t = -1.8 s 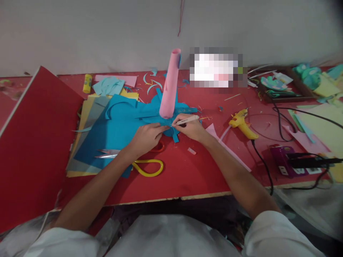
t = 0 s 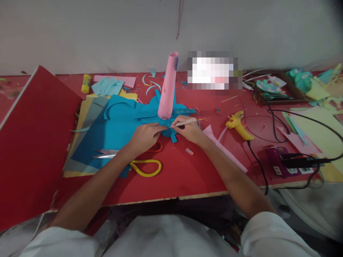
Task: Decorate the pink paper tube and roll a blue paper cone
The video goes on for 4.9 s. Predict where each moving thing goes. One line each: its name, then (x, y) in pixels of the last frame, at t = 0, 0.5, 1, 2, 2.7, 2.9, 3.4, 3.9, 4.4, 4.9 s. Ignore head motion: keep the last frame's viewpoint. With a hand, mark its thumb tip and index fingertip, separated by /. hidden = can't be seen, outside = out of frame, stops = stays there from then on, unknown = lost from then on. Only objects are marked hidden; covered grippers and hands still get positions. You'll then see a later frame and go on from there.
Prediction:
white pen-shaped craft tool: (185, 123) (185, 124) (189, 125) (186, 128) (188, 128) (188, 130) (188, 130) (189, 132) (191, 134) (193, 135)
right hand: (170, 125)/(173, 129) (172, 128)/(175, 132) (173, 131)/(176, 134) (173, 131)/(176, 136) (174, 132)/(176, 135) (174, 133)/(176, 136) (174, 134)/(175, 136) (174, 133)/(175, 135) stops

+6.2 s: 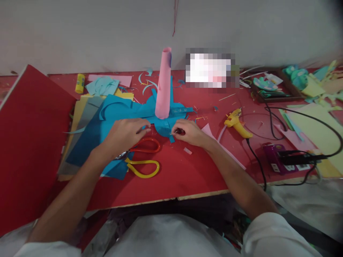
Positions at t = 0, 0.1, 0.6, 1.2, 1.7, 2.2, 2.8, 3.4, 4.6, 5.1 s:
pink paper tube with blue base: (163, 96) (163, 96) (166, 95) (159, 93) (170, 104) (168, 102) stops
small thin pale stick: hidden hidden (179, 121) (182, 118) (183, 116) (175, 126) (172, 127) (173, 129) (176, 137) (177, 138)
left hand: (147, 129)/(148, 128) (153, 125)/(154, 120) (169, 104)/(164, 84) (166, 104)/(160, 85) (176, 119)/(174, 97) (170, 116)/(164, 92) (156, 133)/(166, 130) (157, 134)/(165, 133) (159, 139)/(168, 138) (159, 139)/(169, 138)
right hand: (173, 133)/(173, 135) (173, 133)/(174, 135) (179, 120)/(179, 122) (181, 116)/(182, 120) (182, 115)/(182, 117) (175, 125)/(175, 127) (172, 128)/(173, 130) (175, 129)/(176, 131) (176, 137)/(177, 139) (179, 139)/(179, 141)

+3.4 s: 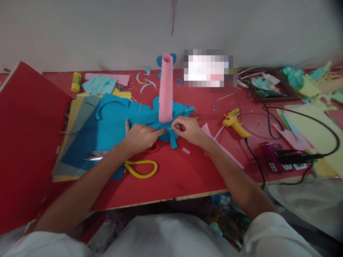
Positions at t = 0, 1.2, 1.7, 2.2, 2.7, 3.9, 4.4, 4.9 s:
small thin pale stick: (171, 128) (174, 136) (175, 138) hidden hidden hidden hidden hidden
right hand: (173, 129)/(174, 131) (174, 137)/(175, 139) (178, 139)/(177, 141) (174, 138)/(176, 141) (175, 139)/(176, 142) (176, 140)/(177, 143) stops

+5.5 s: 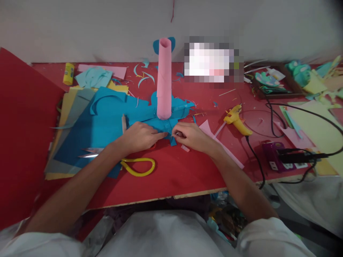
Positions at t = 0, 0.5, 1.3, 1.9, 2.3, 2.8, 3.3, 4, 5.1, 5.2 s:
small thin pale stick: hidden (175, 129) (177, 123) (178, 124) (177, 123) (183, 115) (183, 110) (172, 123) (171, 127) (171, 127)
left hand: (155, 137)/(165, 135) (152, 121)/(159, 119) (170, 99)/(163, 78) (142, 86)/(139, 77) (162, 141)/(161, 131) (161, 127)/(158, 122) (169, 108)/(162, 85) (156, 129)/(164, 126) (156, 132)/(165, 129) (156, 132)/(165, 128)
right hand: (176, 137)/(176, 139) (175, 128)/(175, 130) (177, 125)/(176, 121) (178, 123)/(178, 123) (178, 122)/(178, 123) (184, 114)/(185, 116) (184, 107)/(185, 110) (174, 123)/(174, 124) (175, 128)/(174, 129) (175, 128)/(174, 129)

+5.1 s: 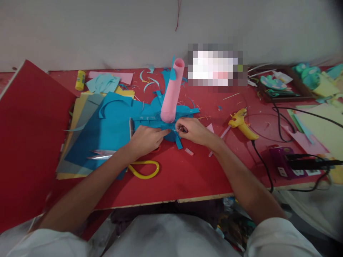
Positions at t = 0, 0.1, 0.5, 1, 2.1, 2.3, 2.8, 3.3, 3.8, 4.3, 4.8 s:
right hand: (179, 131)/(178, 132) (179, 131)/(178, 132) (178, 129)/(178, 131) (177, 131)/(178, 133) (177, 134)/(177, 137) (177, 134)/(177, 137) (178, 133)/(177, 136) (176, 135)/(176, 140) (179, 131)/(175, 134) (179, 132)/(175, 136) (176, 133)/(176, 139)

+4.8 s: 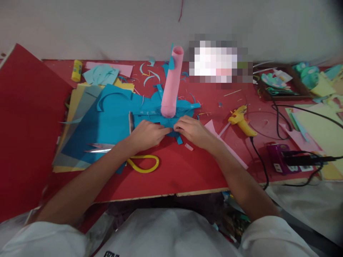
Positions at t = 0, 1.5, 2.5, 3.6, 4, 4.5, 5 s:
right hand: (176, 128)/(176, 134) (178, 133)/(179, 137) (177, 134)/(179, 138) (180, 133)/(181, 137) (181, 132)/(182, 136) (182, 134)/(183, 138) (184, 136)/(183, 141)

